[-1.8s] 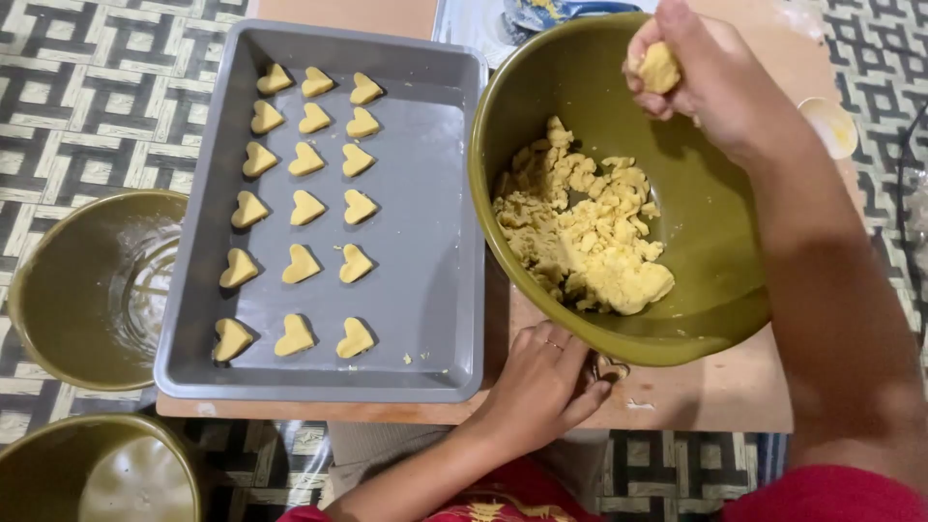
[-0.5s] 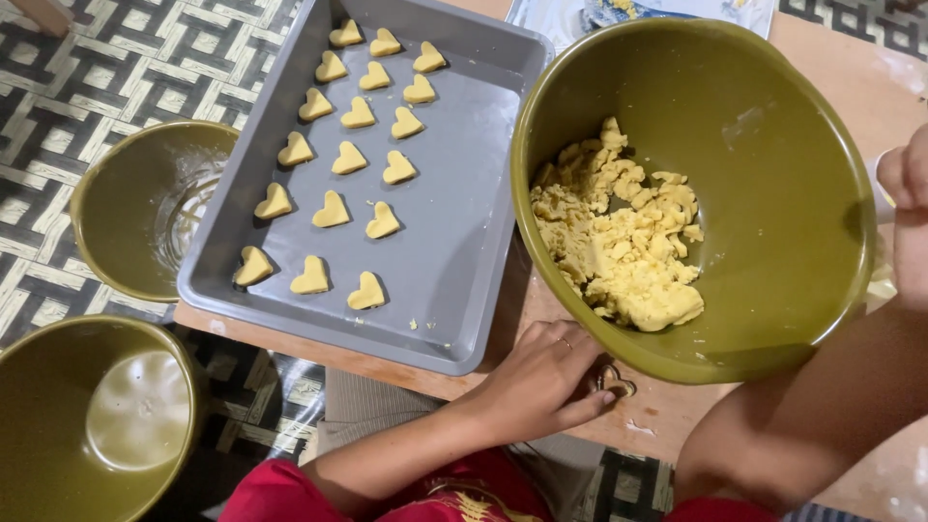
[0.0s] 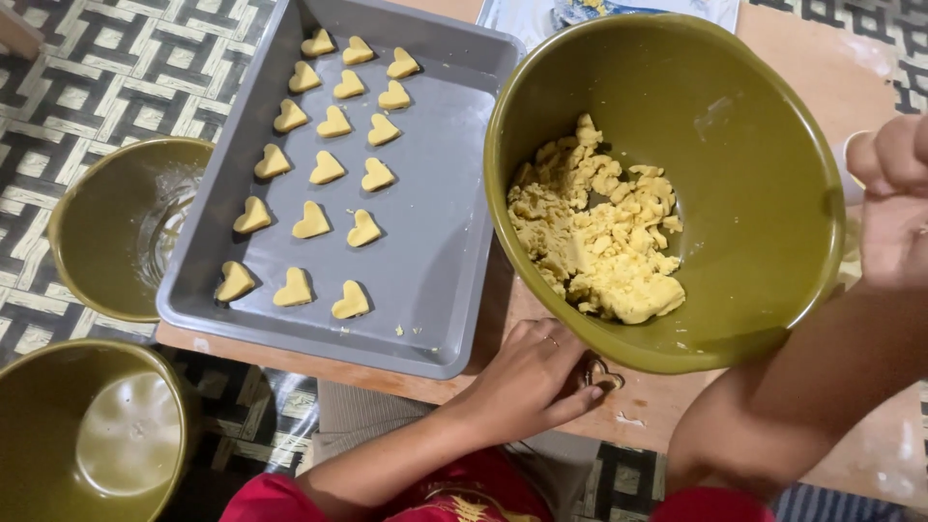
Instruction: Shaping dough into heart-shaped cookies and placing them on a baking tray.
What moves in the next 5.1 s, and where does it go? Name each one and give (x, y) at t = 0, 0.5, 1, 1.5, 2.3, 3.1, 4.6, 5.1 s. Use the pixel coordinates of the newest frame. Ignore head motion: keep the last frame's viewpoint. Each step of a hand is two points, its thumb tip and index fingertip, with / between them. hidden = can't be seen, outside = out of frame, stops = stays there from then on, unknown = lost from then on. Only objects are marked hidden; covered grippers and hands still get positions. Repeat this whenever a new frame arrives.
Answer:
small piece of yellow cookie dough: hidden outside (896, 95) outside (843, 82) (842, 99) (892, 87) (818, 88)
right hand: outside outside outside/(919, 60) outside (854, 73)/(844, 39) (861, 70)/(823, 67) (892, 59)/(885, 45) (776, 116)/(805, 51)

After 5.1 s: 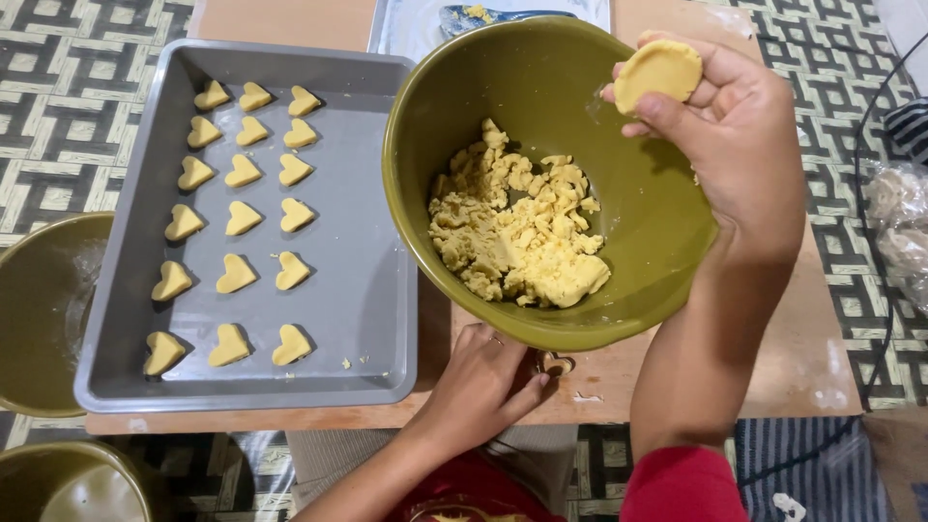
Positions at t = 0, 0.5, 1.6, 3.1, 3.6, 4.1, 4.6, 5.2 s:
small piece of yellow cookie dough: (657, 75) (667, 74) (657, 79) (664, 75) (671, 70) (676, 72) (675, 67) (678, 65)
metal heart-shaped cookie cutter: (557, 364) (557, 364) (579, 423) (662, 85) stops
left hand: (548, 379)/(543, 328) (547, 380)/(546, 330) (576, 453)/(571, 396) (668, 94)/(644, 49) (663, 86)/(661, 66) (668, 71)/(667, 74) (659, 54)/(655, 77) (631, 58)/(673, 74)
right hand: (630, 104)/(640, 45) (675, 61)/(656, 37) (666, 68)/(642, 47) (811, 34)/(637, 35) (799, 33)/(637, 41) (816, 31)/(644, 42) (830, 48)/(647, 29) (705, 61)/(661, 52)

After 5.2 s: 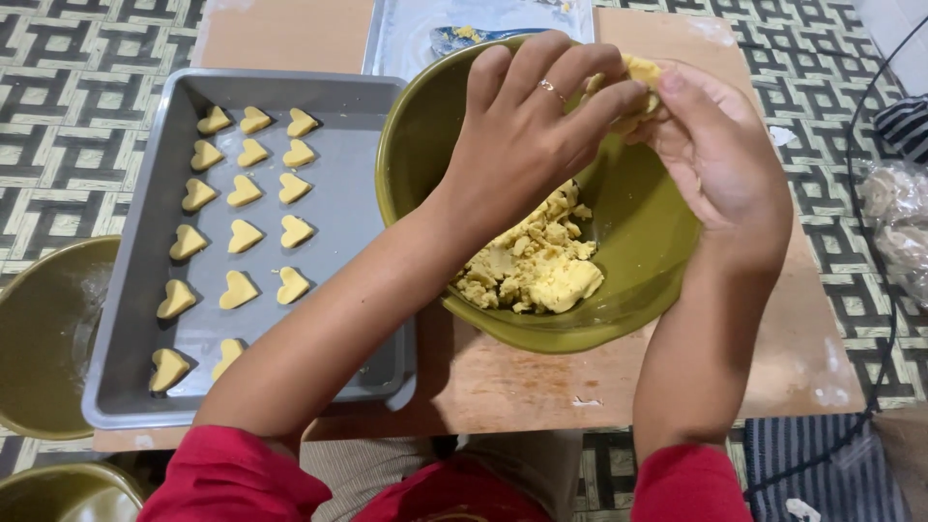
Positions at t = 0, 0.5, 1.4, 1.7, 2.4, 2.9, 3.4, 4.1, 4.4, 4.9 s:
small piece of yellow cookie dough: (635, 81) (631, 71) (625, 97) (620, 101) (628, 102) (621, 109) (622, 106) hidden hidden hidden
metal heart-shaped cookie cutter: (616, 96) (612, 94) (622, 99) (617, 101) (634, 93) (628, 103) (630, 94) (640, 100) stops
left hand: (587, 76)/(626, 90) (586, 68)/(619, 84) (576, 72)/(615, 70) (564, 88)/(616, 68) (562, 94)/(620, 68) (575, 105)/(615, 73) (580, 100)/(614, 77) (606, 89)/(623, 79) (601, 93)/(621, 87) (599, 82)/(623, 80)
right hand: (662, 76)/(623, 69) (645, 84)/(621, 62) (652, 72)/(644, 58) (639, 91)/(636, 43) (638, 84)/(645, 65) (635, 91)/(639, 74) (636, 95)/(638, 72) (614, 94)/(624, 72) (614, 90)/(620, 77) (614, 90)/(611, 79)

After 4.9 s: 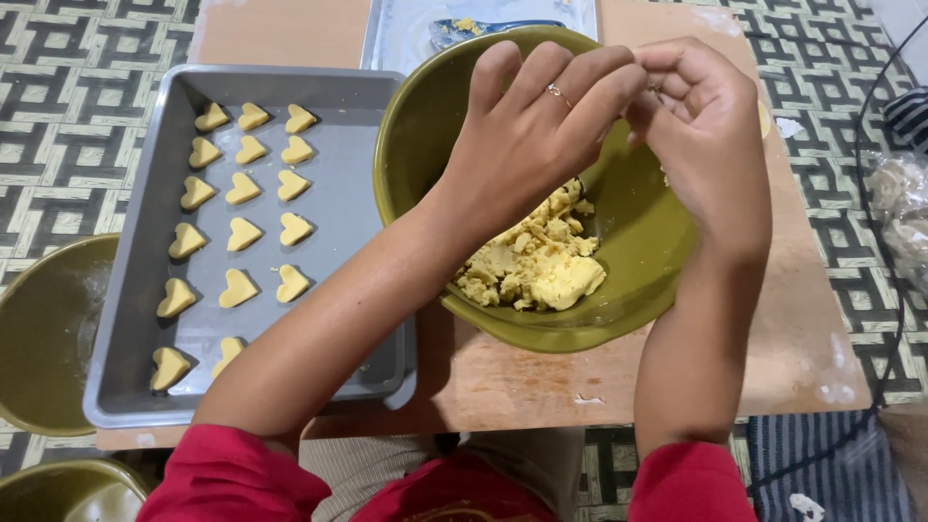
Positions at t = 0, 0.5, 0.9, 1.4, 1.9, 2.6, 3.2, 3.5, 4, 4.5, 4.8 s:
small piece of yellow cookie dough: hidden hidden hidden (670, 33) (687, 48) (667, 75) (655, 85) (639, 94) (636, 94) (627, 95) (620, 101)
metal heart-shaped cookie cutter: (648, 90) (646, 99) (646, 94) (615, 70) (609, 98) (580, 424) (562, 367) stops
left hand: (602, 74)/(627, 72) (613, 76)/(623, 75) (596, 90)/(625, 73) (592, 86)/(598, 40) (597, 115)/(601, 63) (558, 440)/(576, 410) (556, 391)/(556, 363) (555, 391)/(552, 367) stops
right hand: (617, 82)/(615, 71) (609, 97)/(602, 72) (617, 98)/(601, 69) (675, 52)/(674, 13) (694, 47)/(705, 25) (656, 74)/(680, 23) (651, 77)/(654, 40) (635, 90)/(658, 64) (630, 95)/(662, 42) (617, 112)/(667, 48) (615, 109)/(655, 52)

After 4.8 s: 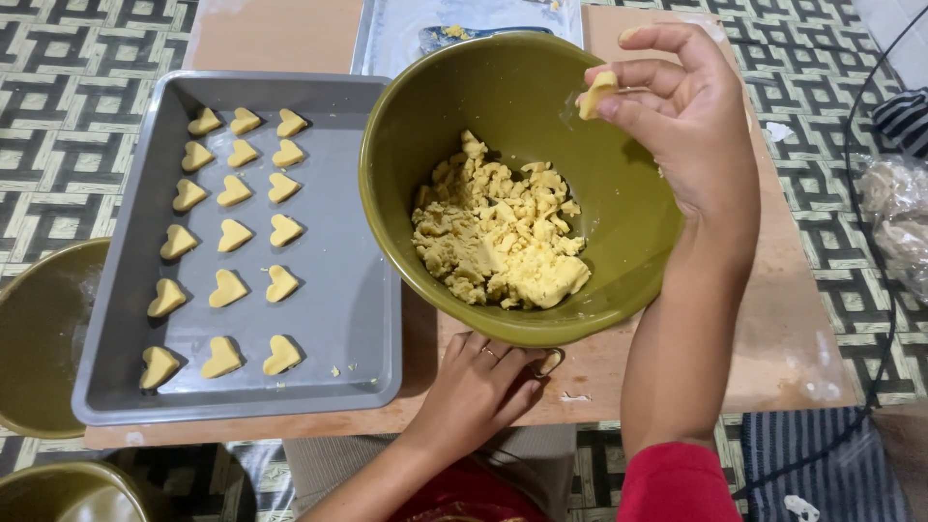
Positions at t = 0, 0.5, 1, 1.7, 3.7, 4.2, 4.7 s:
small piece of yellow cookie dough: (596, 94) (650, 112) (232, 130) hidden (341, 117) stops
metal heart-shaped cookie cutter: (547, 362) (541, 363) (528, 365) hidden (537, 367) (555, 353) (555, 353)
left hand: (537, 383)/(536, 356) (533, 383)/(533, 354) (515, 389)/(524, 365) (485, 383)/(512, 380) (528, 396)/(531, 364) (544, 385)/(510, 314) (550, 380)/(515, 339)
right hand: (592, 102)/(628, 47) (651, 125)/(683, 73) (245, 132)/(218, 106) (340, 108)/(332, 115) unknown

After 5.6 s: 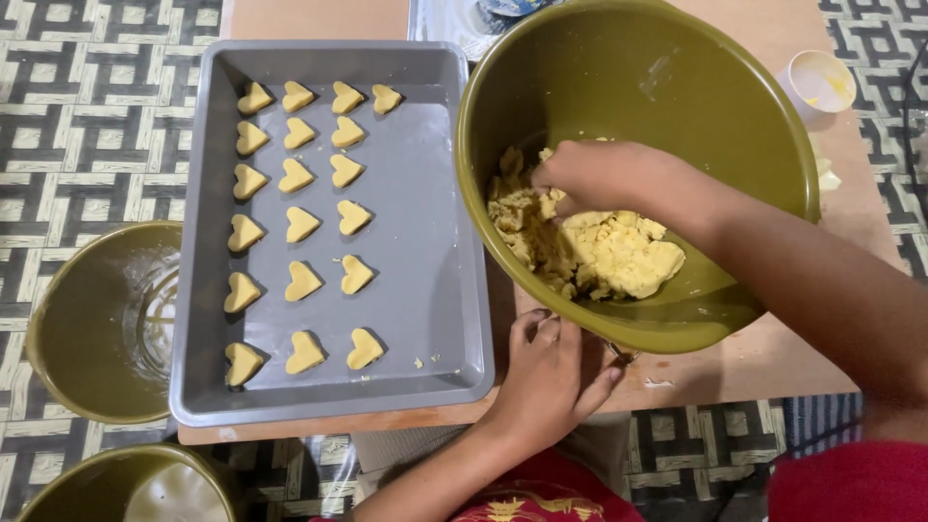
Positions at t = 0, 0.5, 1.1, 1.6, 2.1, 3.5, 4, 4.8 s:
crumbly mass of yellow dough: (580, 235) (581, 223) (588, 238) (602, 243) (601, 233) (598, 229) (595, 234) (607, 195)
olive green mixing bowl with dough: (638, 174) (638, 169) (646, 171) (645, 172) (646, 168) (648, 165) (645, 165) (662, 146)
left hand: (620, 366)/(587, 333) (621, 382)/(566, 340) (622, 375)/(599, 330) (619, 369)/(587, 322) (616, 365)/(582, 314) (618, 374)/(584, 316) (622, 385)/(586, 312) (624, 375)/(594, 297)
right hand: (561, 218)/(563, 205) (545, 185)/(540, 136) (559, 221)/(531, 175) (568, 253)/(559, 225) (610, 209)/(567, 186) (581, 156)/(611, 152) (571, 226)/(574, 176) (587, 126)/(592, 133)

